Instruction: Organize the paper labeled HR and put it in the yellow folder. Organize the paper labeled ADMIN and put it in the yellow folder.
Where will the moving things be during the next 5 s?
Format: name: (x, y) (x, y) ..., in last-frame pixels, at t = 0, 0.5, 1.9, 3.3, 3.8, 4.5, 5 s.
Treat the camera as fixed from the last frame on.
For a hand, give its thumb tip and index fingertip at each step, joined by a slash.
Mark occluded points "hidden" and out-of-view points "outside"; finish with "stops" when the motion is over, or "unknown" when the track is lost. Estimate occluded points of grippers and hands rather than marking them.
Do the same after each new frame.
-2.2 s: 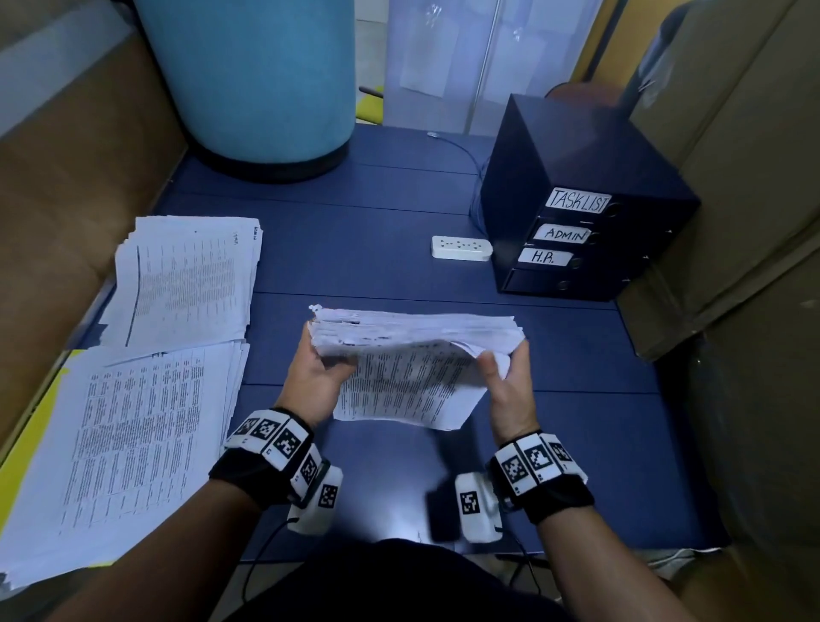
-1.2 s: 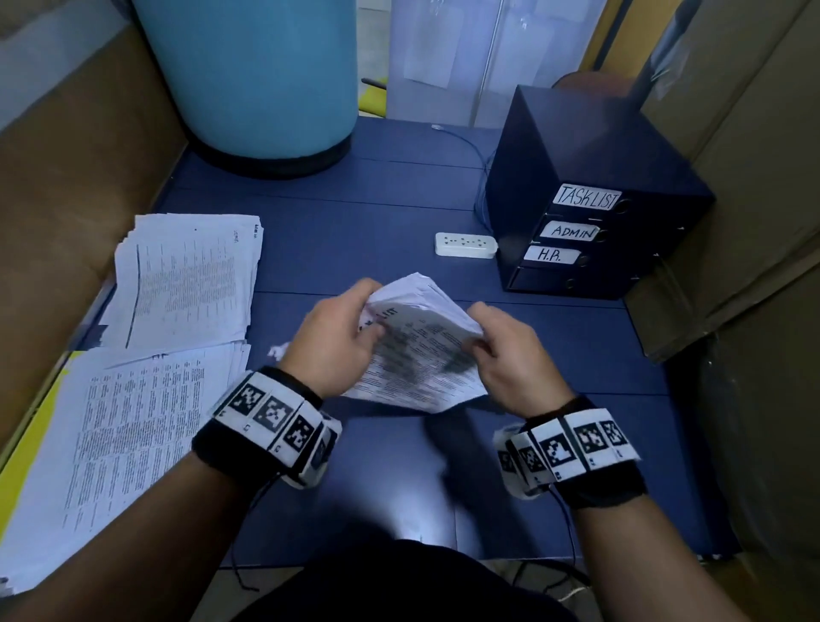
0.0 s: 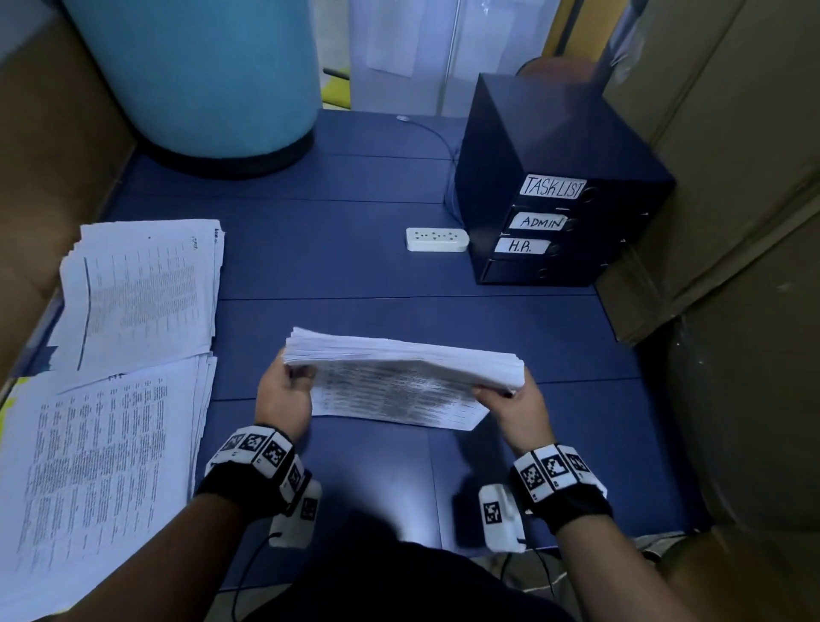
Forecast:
paper stack labeled TASK LIST: (404, 378) (425, 352) (466, 404) (576, 388) stops
paper stack labeled HR: (92, 475) (92, 475) (92, 475) (92, 475) (151, 461) (198, 468) (317, 401)
left hand: (307, 374)/(316, 356) (361, 297)/(353, 250) (427, 389)/(421, 389) (161, 421)/(161, 397) (36, 514)/outside (41, 507)/(19, 494) (145, 452)/(121, 423)
right hand: (472, 391)/(488, 364) (475, 349)/(470, 329) (538, 408)/(535, 403) (305, 407)/(310, 408) (172, 439)/(209, 428) (213, 450)/(218, 441) (335, 402)/(334, 380)

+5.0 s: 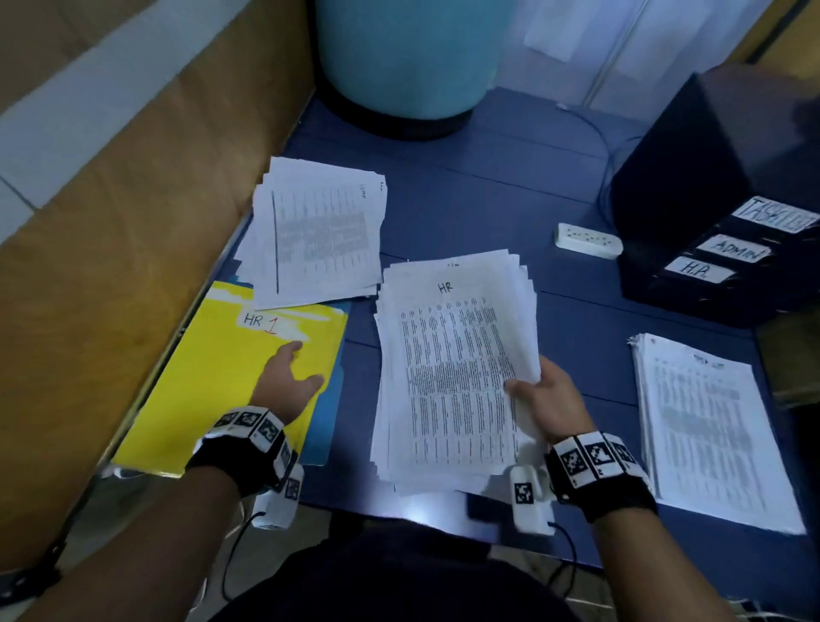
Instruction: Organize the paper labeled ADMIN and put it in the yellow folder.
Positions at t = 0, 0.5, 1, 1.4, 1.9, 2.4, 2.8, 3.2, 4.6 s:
paper stack labeled HR: (455, 372) (539, 310) (534, 335) (545, 330) (537, 329) (555, 297) (552, 326) (561, 319) (551, 329)
left hand: (321, 375)/(300, 345) (491, 295)/(489, 273) (505, 314)/(495, 277) (530, 303)/(501, 238) (499, 287)/(506, 263) (526, 259)/(515, 233) (540, 303)/(504, 247) (552, 247)/(512, 230) (499, 281)/(516, 258)
right hand: (507, 380)/(506, 359) (627, 361)/(638, 344) (611, 345)/(622, 327) (678, 309)/(680, 298) (639, 313)/(637, 299) (645, 300)/(669, 280) (705, 289)/(687, 288) (703, 294)/(695, 287) (670, 330)/(681, 303)

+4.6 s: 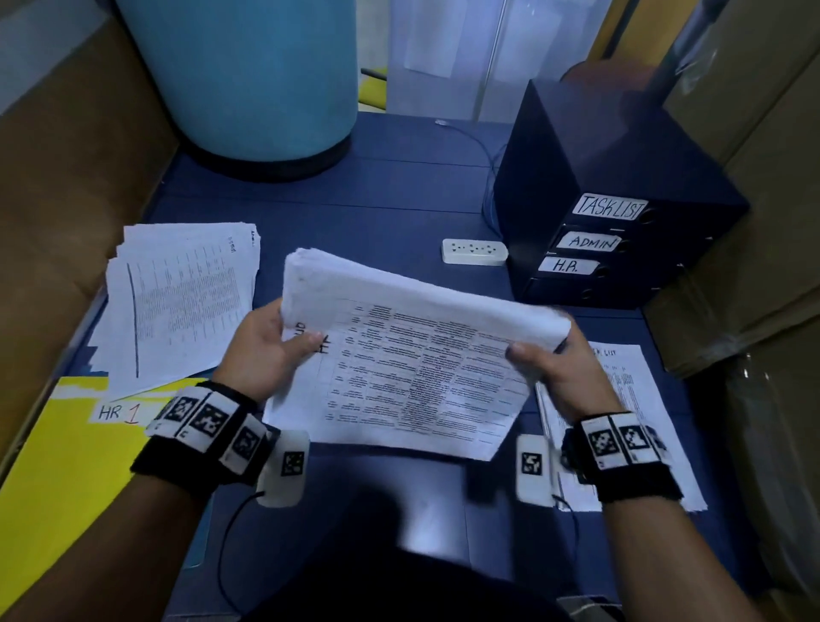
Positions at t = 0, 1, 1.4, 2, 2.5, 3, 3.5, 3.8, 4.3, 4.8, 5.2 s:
paper stack labeled HR: (410, 363) (418, 357) (424, 348) (428, 369) (443, 379) (466, 409) (483, 396) stops
paper stack labeled ADMIN: (181, 304) (181, 304) (181, 304) (181, 304) (181, 304) (181, 304) (181, 304) (181, 304) (179, 293) (179, 294) (246, 328)
left hand: (323, 333)/(330, 308) (325, 337)/(340, 318) (332, 307)/(278, 249) (360, 375)/(350, 349) (380, 377)/(380, 366) (421, 414)/(400, 390) (280, 376)/(274, 354) (166, 365)/(159, 347) (155, 358)/(138, 337) (137, 361)/(126, 341) (138, 366)/(128, 343)
right hand: (506, 348)/(518, 316) (475, 363)/(522, 306) (483, 342)/(485, 319) (465, 392)/(483, 361) (507, 396)/(509, 390) (523, 409)/(537, 403) (417, 379)/(423, 377) (305, 345)/(311, 345) (231, 311)/(247, 310) (222, 303)/(245, 296) (285, 343)/(298, 338)

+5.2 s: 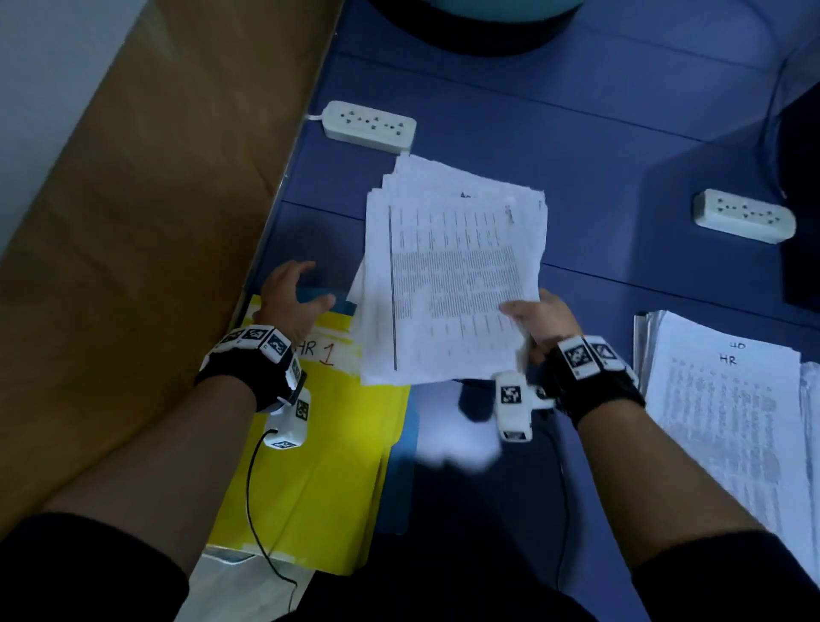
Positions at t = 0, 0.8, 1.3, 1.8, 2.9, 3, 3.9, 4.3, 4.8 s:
paper stack labeled ADMIN: (451, 276) (683, 353) (701, 439) (764, 381) (684, 455) (671, 450) (715, 432) (642, 398) (544, 392)
left hand: (328, 298)/(313, 265) (611, 387)/(532, 295) (624, 525)/(572, 451) (631, 477)/(574, 385) (578, 445)/(525, 343) (575, 440)/(527, 344) (644, 423)/(664, 394) (493, 375)/(506, 340) (441, 402)/(417, 356)
right hand: (500, 308)/(505, 299) (779, 435)/(799, 384) outside outside outside outside (785, 420)/outside (808, 426)/(796, 368) (639, 423)/(647, 382)

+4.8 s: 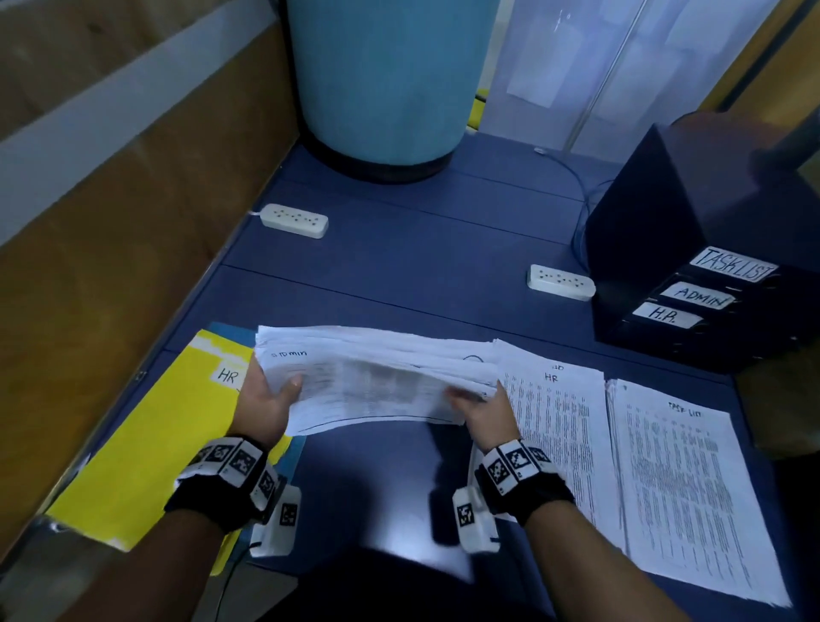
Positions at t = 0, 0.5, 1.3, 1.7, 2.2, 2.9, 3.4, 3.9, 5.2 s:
paper stack labeled ADMIN: (378, 376) (376, 372) (413, 342) (399, 343) (393, 358) (406, 382) (390, 374) stops
yellow folder labeled HR 1: (156, 436) (156, 436) (156, 436) (156, 436) (156, 436) (156, 436) (156, 436) (193, 443) (488, 387)
left hand: (295, 376)/(280, 343) (285, 370)/(258, 358) (331, 315)/(313, 279) (333, 342)/(326, 329) (321, 351)/(320, 349) (354, 384)/(354, 355) (233, 399)/(220, 372) (182, 444)/(137, 403) (409, 360)/(391, 329)
right hand: (442, 394)/(454, 370) (448, 383)/(454, 368) (474, 344)/(472, 318) (447, 360)/(455, 337) (449, 377)/(448, 367) (442, 387)/(463, 393) (374, 401)/(381, 391) (355, 429)/(367, 424) (531, 448)/(534, 449)

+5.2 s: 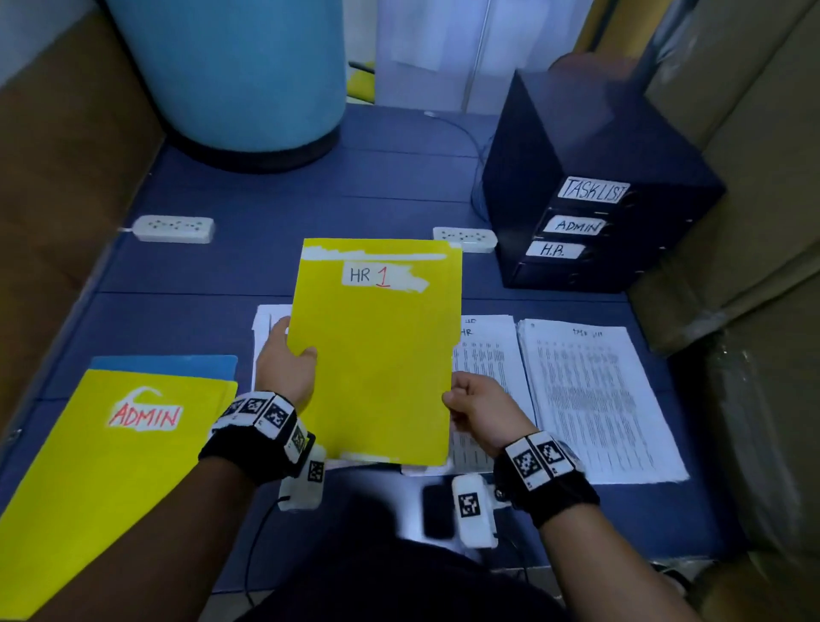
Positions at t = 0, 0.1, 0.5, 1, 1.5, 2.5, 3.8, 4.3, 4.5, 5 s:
paper stack labeled HR: (487, 372) (487, 372) (487, 372) (487, 372) (487, 372) (487, 372) (463, 388) (526, 350) (510, 318) (345, 313)
yellow folder labeled HR 1: (378, 350) (393, 340) (419, 294) (400, 270) (332, 266) (281, 386) (288, 381) (289, 381) (283, 392) (283, 392)
left hand: (308, 344)/(286, 316) (344, 344)/(304, 307) (453, 384)/(404, 289) (417, 357)/(374, 267) (265, 327)/(267, 287) (252, 375)/(246, 347) (381, 427)/(374, 389) (383, 423)/(374, 386) (394, 374)/(366, 341) (272, 332)/(261, 301)
right hand: (441, 399)/(443, 399) (450, 388)/(458, 392) (445, 342)/(467, 353) (419, 321)/(430, 340) (399, 308)/(413, 328) (476, 386)/(473, 391) (503, 375)/(516, 382) (574, 346)/(571, 338) (568, 326)/(565, 309) (408, 337)/(408, 308)

